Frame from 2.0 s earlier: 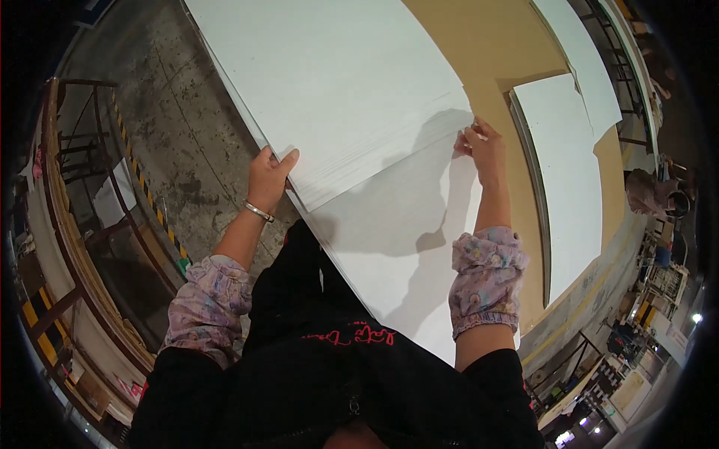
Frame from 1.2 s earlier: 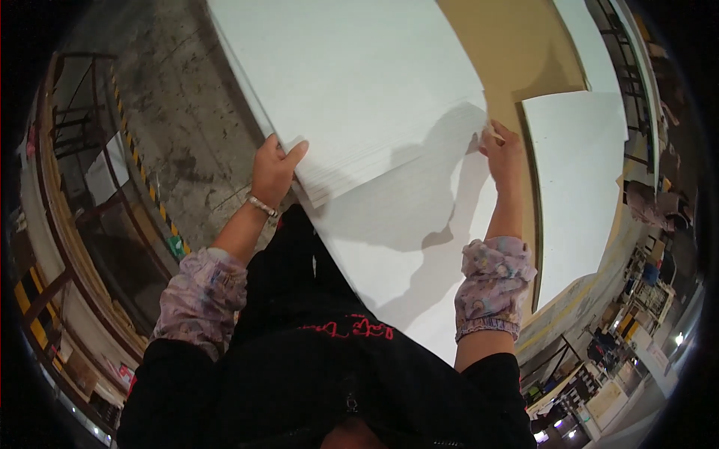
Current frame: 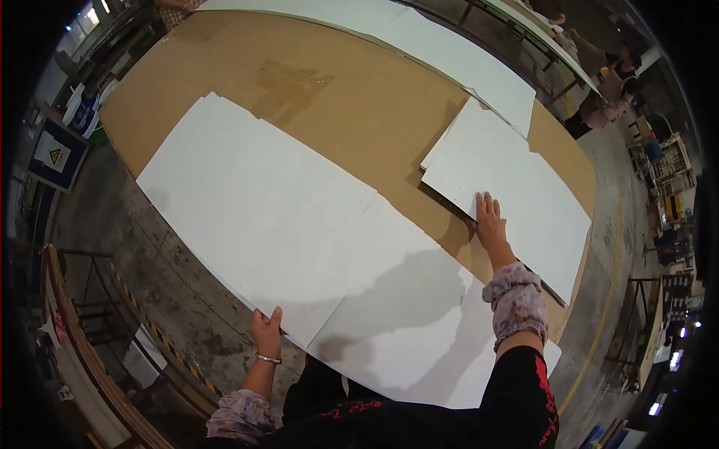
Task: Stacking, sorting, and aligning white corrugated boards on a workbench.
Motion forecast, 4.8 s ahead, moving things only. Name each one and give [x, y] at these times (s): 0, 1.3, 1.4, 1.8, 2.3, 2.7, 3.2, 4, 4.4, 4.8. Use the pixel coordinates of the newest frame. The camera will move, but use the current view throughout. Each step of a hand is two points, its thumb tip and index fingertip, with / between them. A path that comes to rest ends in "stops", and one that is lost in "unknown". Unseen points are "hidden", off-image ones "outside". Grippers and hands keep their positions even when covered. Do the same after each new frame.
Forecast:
fanned stack of white corrugated boards: [256, 213] [258, 209] [257, 210] [257, 207] [257, 209] [253, 211] [260, 214] [258, 214] [259, 213] [270, 232]
stack of notched white corrugated boards: [511, 196] [518, 188] [518, 188] [503, 188] [492, 180] [489, 187] [486, 197] [471, 193] [469, 193] [465, 186]
right hand: [474, 220]/[480, 196] [463, 201]/[461, 196] [465, 201]/[461, 195] [461, 203]/[438, 191] [432, 205]/[407, 183] [418, 212]/[392, 194] [420, 202]/[389, 189] [419, 212]/[393, 193] [394, 181]/[383, 162] [384, 181]/[377, 164]

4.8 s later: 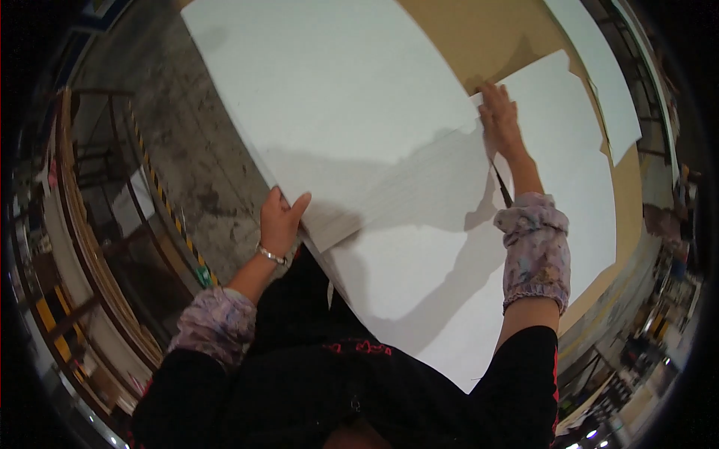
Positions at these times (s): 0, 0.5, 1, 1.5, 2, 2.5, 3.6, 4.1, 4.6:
fanned stack of white corrugated boards: [326, 101] [335, 105] [333, 112] [317, 84] [296, 63] [328, 106] [327, 112] [328, 118] [326, 119]
stack of notched white corrugated boards: [558, 168] [544, 182] stops
left hand: [307, 196]/[295, 199] [316, 217]/[287, 204] [323, 235]/[274, 199] [322, 247]/[277, 211] [322, 249]/[274, 212] [333, 239]/[276, 197] [327, 243]/[275, 211] stops
right hand: [478, 108]/[479, 87] [411, 176]/[409, 145] [414, 172]/[421, 133] [411, 176]/[422, 133] [408, 182]/[421, 142] [416, 164]/[430, 124] [370, 235]/[357, 204] [365, 236]/[352, 205] [365, 241]/[346, 221]

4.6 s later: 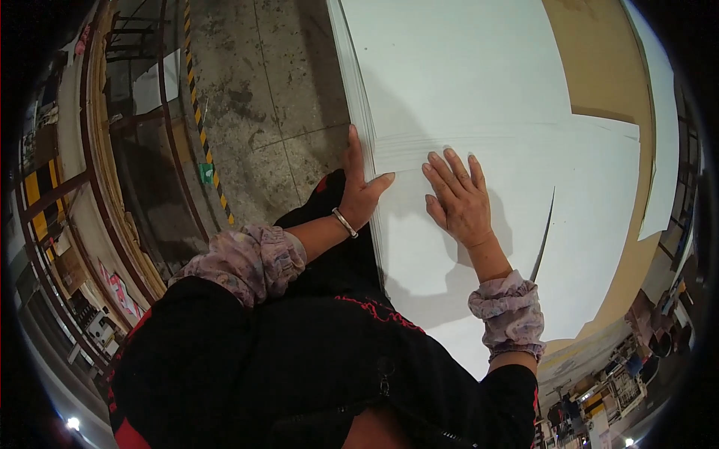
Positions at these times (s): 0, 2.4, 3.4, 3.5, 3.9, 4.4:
left hand: [389, 177]/[350, 128] [381, 168]/[370, 161] [386, 150]/[378, 155] [387, 149]/[379, 154] [382, 145]/[374, 153] [387, 154]/[375, 155]
right hand: [434, 194]/[428, 166] [563, 148]/[562, 143] [551, 153]/[553, 157] [550, 151]/[553, 158] [551, 152]/[552, 159] [554, 154]/[561, 159]

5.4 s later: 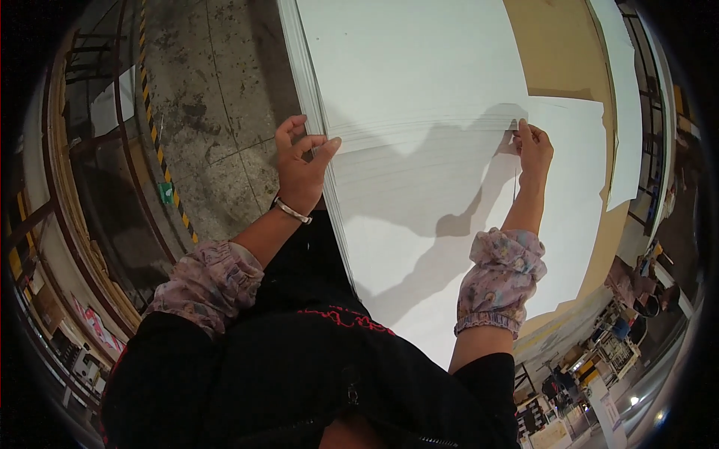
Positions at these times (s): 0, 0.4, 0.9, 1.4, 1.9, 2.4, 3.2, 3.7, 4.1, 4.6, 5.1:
fanned stack of white corrugated boards: [407, 56] [411, 60] [415, 61] [414, 63] [414, 57] [413, 61] [411, 49] [410, 41] stops
left hand: [339, 146]/[331, 146] [338, 144]/[330, 147] [343, 148]/[333, 151] [344, 154]/[331, 155] [349, 167]/[322, 146] [347, 175]/[320, 148] [345, 160]/[322, 147] [347, 156]/[321, 146] [349, 156]/[324, 145] [350, 146]/[326, 144] [345, 147]/[323, 145]
right hand: [519, 121]/[522, 124] [518, 121]/[523, 125] [521, 124]/[527, 129] [520, 124]/[525, 130] [512, 147]/[524, 141] [523, 142]/[527, 139] [520, 139]/[538, 135] [452, 136]/[469, 110] [407, 162]/[414, 125] [398, 166]/[402, 129] [420, 147]/[432, 113]

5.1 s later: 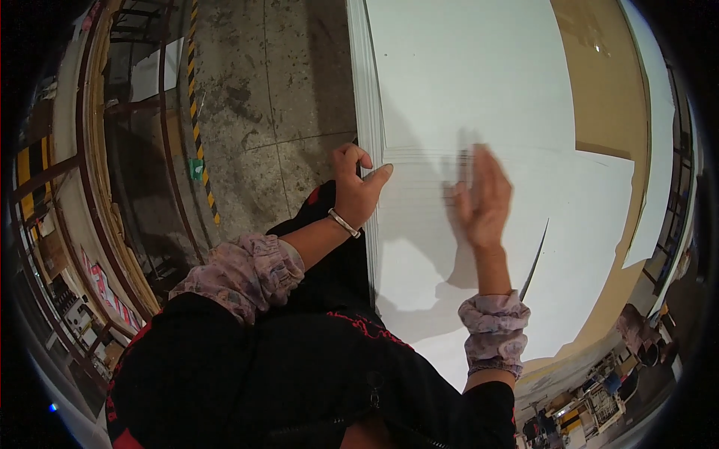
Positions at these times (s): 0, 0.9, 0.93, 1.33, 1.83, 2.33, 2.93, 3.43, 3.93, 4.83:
fanned stack of white corrugated boards: [470, 73] [465, 73] [462, 73] [436, 17] [468, 23] [465, 19] [462, 15] [471, 12] [478, 20] [476, 44]
left hand: [387, 170]/[366, 164] [382, 167]/[362, 165] [382, 167]/[362, 165] [347, 155]/[331, 157] [359, 130]/[342, 131] unknown
right hand: [460, 185]/[478, 154] [507, 165]/[527, 142] [496, 168]/[513, 145] [407, 192]/[416, 162] [421, 190]/[428, 168] [442, 129]/[468, 108] [446, 136]/[474, 109] [450, 136]/[474, 109] [442, 136]/[465, 109] [515, 169]/[500, 171]

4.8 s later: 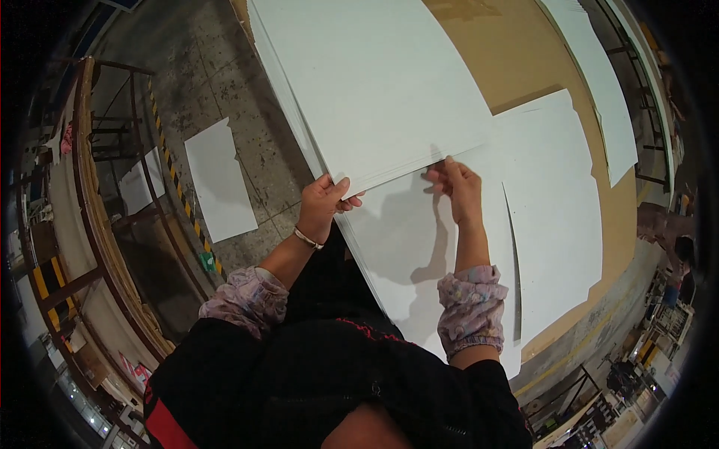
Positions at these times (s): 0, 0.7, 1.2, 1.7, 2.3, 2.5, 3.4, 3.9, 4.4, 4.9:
fanned stack of white corrugated boards: [365, 79] [377, 92] [380, 96] [381, 96] [379, 96] [380, 94] [375, 94] [380, 96] stops
left hand: [346, 179]/[350, 184] [353, 185]/[339, 202] [351, 184]/[340, 200] [351, 182]/[340, 197] [349, 181]/[340, 196] [352, 180]/[342, 196] [355, 198]/[322, 185] stops
right hand: [447, 159]/[438, 166] [448, 151]/[452, 157] [448, 150]/[451, 156] [447, 148]/[451, 155] [445, 148]/[447, 153] [448, 148]/[449, 154] [412, 181]/[414, 154] unknown

